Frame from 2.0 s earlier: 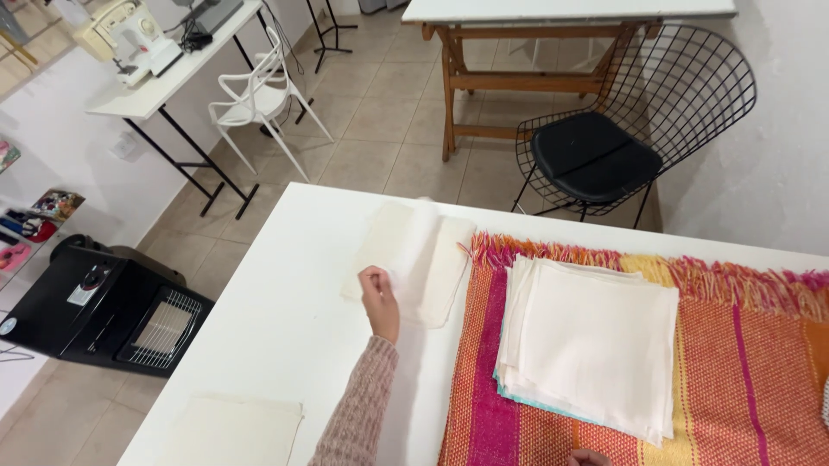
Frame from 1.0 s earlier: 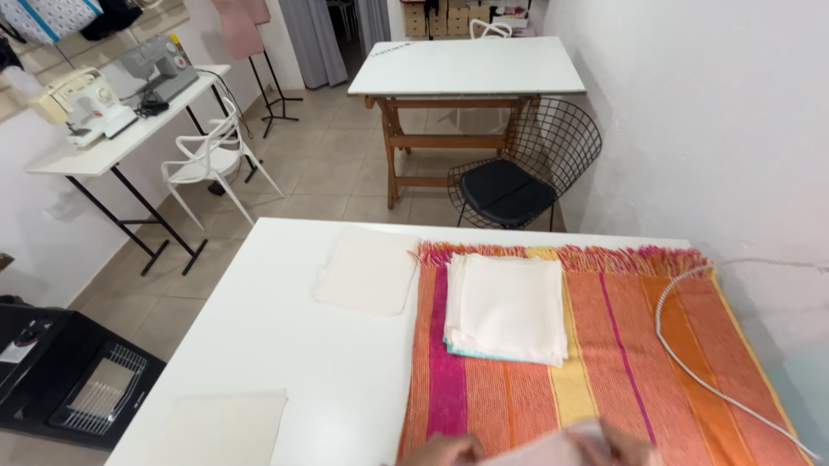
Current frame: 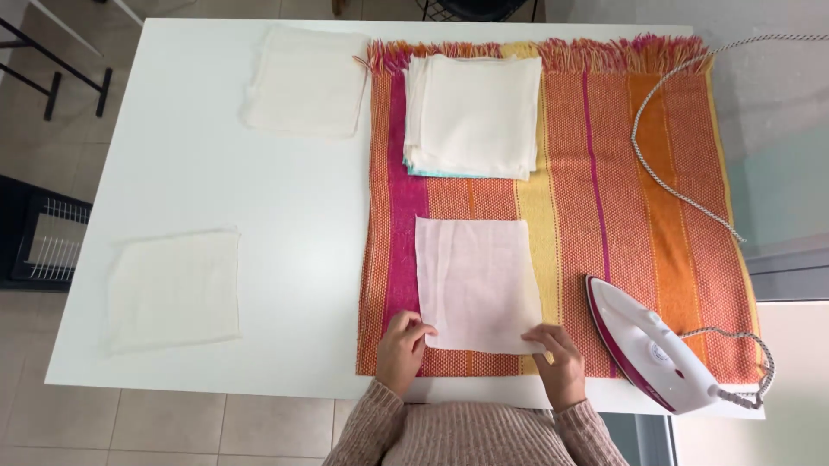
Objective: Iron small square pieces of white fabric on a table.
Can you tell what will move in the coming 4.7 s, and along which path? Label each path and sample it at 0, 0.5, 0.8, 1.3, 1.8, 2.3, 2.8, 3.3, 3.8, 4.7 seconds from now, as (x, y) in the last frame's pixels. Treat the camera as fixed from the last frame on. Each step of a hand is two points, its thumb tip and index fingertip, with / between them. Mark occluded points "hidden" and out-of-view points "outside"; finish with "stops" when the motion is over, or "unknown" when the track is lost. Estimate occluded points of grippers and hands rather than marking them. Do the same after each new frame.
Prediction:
white and magenta iron: (650, 347) (650, 347) (650, 347) (641, 350) (464, 262) (444, 245) (449, 231) (446, 252) (448, 255) (478, 234)
left hand: (422, 334)/(430, 335) (409, 334)/(416, 328) (420, 323)/(408, 310) (414, 291)/(400, 273) (377, 324)/(366, 303) (409, 322)/(393, 305) (418, 291)/(406, 294) (393, 339)/(396, 348) (344, 311)/(355, 325) (360, 270)/(370, 261)
right hand: (532, 350)/(528, 337) (544, 329)/(530, 330) (546, 300)/(545, 283) (639, 344)/(654, 351) (458, 259)/(475, 243) (430, 244)/(453, 233) (439, 226)/(461, 220) (433, 263)/(454, 250) (435, 262)/(458, 248) (464, 233)/(489, 231)

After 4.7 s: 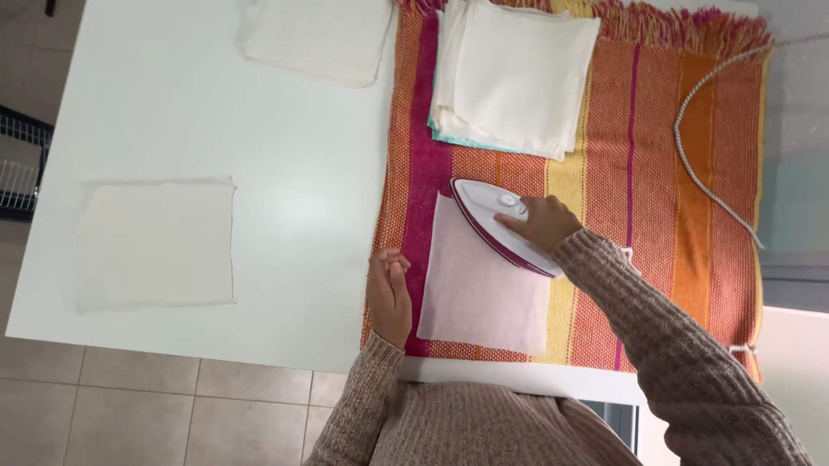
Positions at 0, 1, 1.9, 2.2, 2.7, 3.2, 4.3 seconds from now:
white and magenta iron: (510, 225) (538, 239) (481, 221) (469, 203) (471, 322) (464, 225) (493, 358)
left hand: (391, 262)/(400, 251) (450, 240)/(448, 209) (379, 289)/(366, 253) (376, 288)/(361, 252) (357, 282)/(338, 256) (357, 284)/(342, 258) (413, 246)/(414, 215)
right hand: (494, 222)/(518, 219) (523, 229)/(548, 228) (465, 219)/(488, 207) (453, 202)/(477, 194) (455, 335)/(471, 312) (440, 230)/(465, 218) (478, 369)/(495, 342)

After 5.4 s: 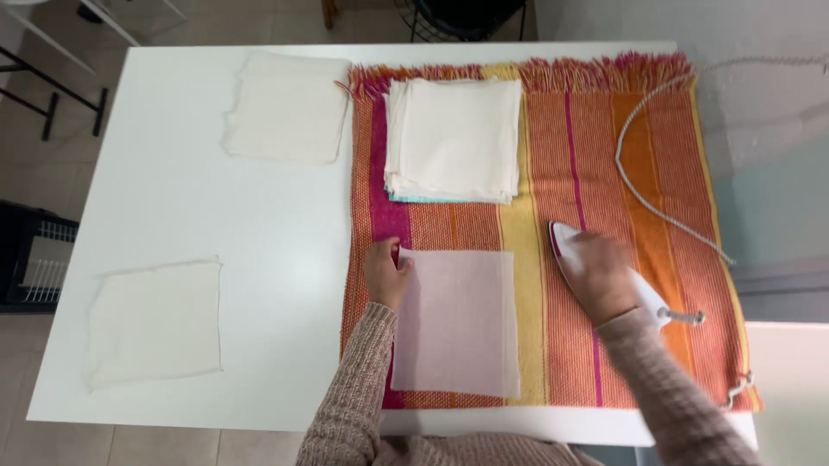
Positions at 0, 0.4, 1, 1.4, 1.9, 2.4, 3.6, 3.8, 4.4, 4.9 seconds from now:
thin white fabric square: (456, 321) (455, 319) (447, 315) (452, 309) stops
white and magenta iron: (606, 281) (607, 283) (607, 283) (607, 283) (607, 283) (607, 283) (603, 275) (576, 271) (554, 268) (532, 264)
left hand: (413, 261)/(398, 240) (406, 250)/(408, 247) (396, 244)/(398, 240) (395, 246)/(399, 242) (394, 248)/(403, 244) (393, 250)/(404, 244) (502, 287)/(500, 252) (500, 286)/(499, 251) (447, 264)/(455, 238) (404, 248)/(409, 242)
right hand: (561, 255)/(572, 237) (420, 256)/(417, 235) (497, 252)/(500, 244) (505, 248)/(506, 244) (512, 253)/(511, 251) (511, 250)/(509, 252) (589, 262)/(611, 275) (569, 267)/(583, 255) (549, 265)/(561, 253) (525, 262)/(537, 249)

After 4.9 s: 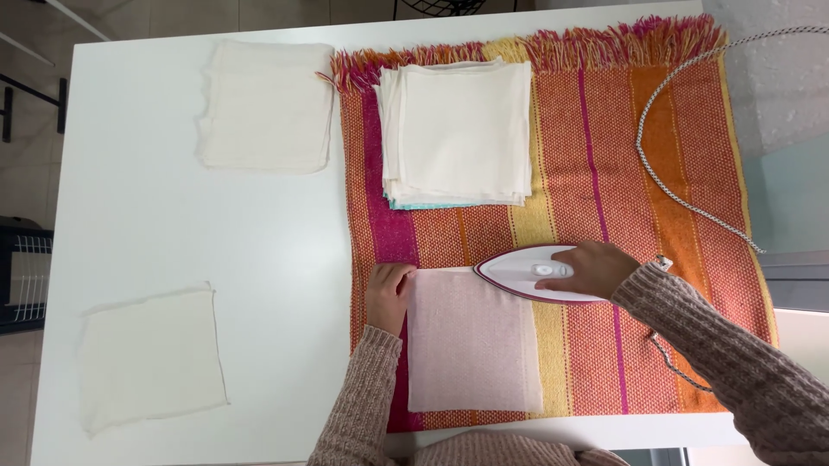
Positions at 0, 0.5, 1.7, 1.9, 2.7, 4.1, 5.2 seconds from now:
white and magenta iron: (549, 273) (515, 273) (455, 273) (452, 270) (542, 289) (462, 281) (638, 298)
left hand: (411, 275)/(417, 269) (399, 276)/(409, 271) (364, 296)/(360, 264) (362, 297)/(356, 263) (381, 299)/(395, 268) (362, 309)/(365, 270) (428, 280)/(416, 264)
right hand: (546, 287)/(557, 266) (506, 284)/(520, 268) (438, 286)/(461, 272) (433, 285)/(459, 272) (524, 291)/(547, 276) (441, 280)/(472, 274) (625, 287)/(650, 276)

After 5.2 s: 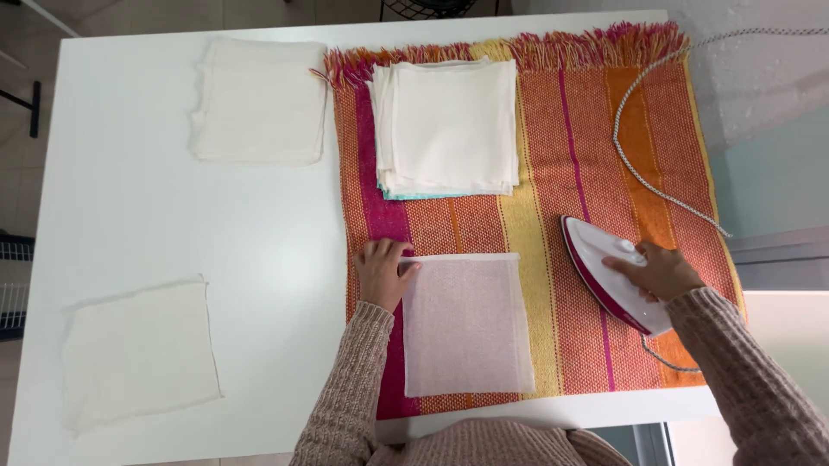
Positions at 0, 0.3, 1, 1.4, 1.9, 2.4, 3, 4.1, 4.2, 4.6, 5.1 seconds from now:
thin white fabric square: (465, 324) (465, 327) (462, 327) (463, 301) (464, 293) (464, 292) (464, 292) (461, 296) (465, 298) (470, 292) (473, 295)
left hand: (420, 264)/(409, 249) (414, 268)/(409, 263) (402, 265)/(404, 262) (401, 241)/(402, 238) (412, 237)/(406, 224) (453, 259)/(446, 224) (437, 361)/(441, 336) (516, 412)/(528, 397) (533, 411)/(536, 382) (550, 403)/(537, 363) (551, 404)/(539, 367)
right hand: (607, 265)/(630, 257) (485, 254)/(488, 229) (510, 265)/(512, 258) (510, 230)/(514, 226) (504, 227)/(508, 213) (467, 255)/(481, 220) (529, 358)/(525, 345) (523, 350)/(528, 343) (525, 350)/(530, 343) (534, 351)/(535, 345) (543, 341)/(542, 339)

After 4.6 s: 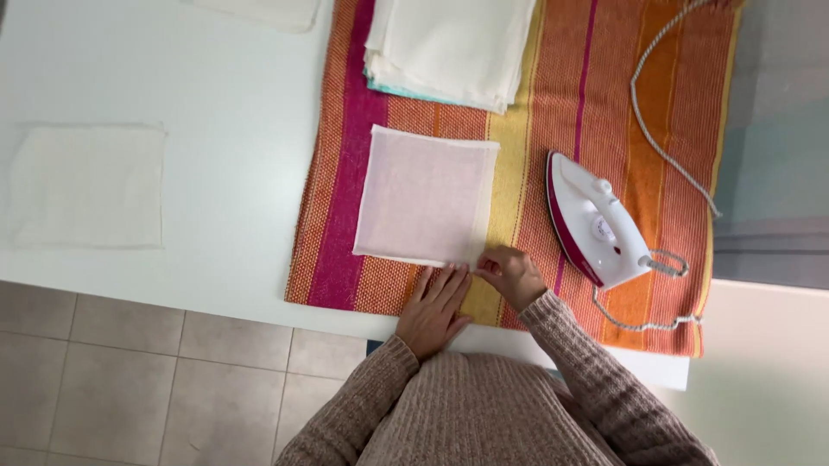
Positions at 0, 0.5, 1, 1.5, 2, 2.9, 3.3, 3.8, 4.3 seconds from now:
thin white fabric square: (426, 199) (426, 200) (426, 200) (426, 200) (426, 200) (416, 186) stops
white and magenta iron: (596, 221) (596, 221) (590, 224) (545, 290) (522, 282) (473, 275) (459, 276) (433, 271) (420, 268)
left hand: (475, 314)/(471, 273) (475, 315)/(472, 277) (471, 314)/(469, 276) (469, 315)/(468, 276) (435, 294)/(431, 258) (349, 246)/(346, 242) (344, 245)/(339, 244) (345, 242)/(338, 240) (306, 224)/(306, 215)
right hand: (478, 272)/(481, 266) (487, 261)/(488, 259) (577, 211)/(600, 216) (542, 300)/(554, 282) (517, 293)/(530, 276) (458, 280)/(477, 269) (441, 282)/(460, 268) (408, 280)/(428, 265) (390, 275)/(413, 259)

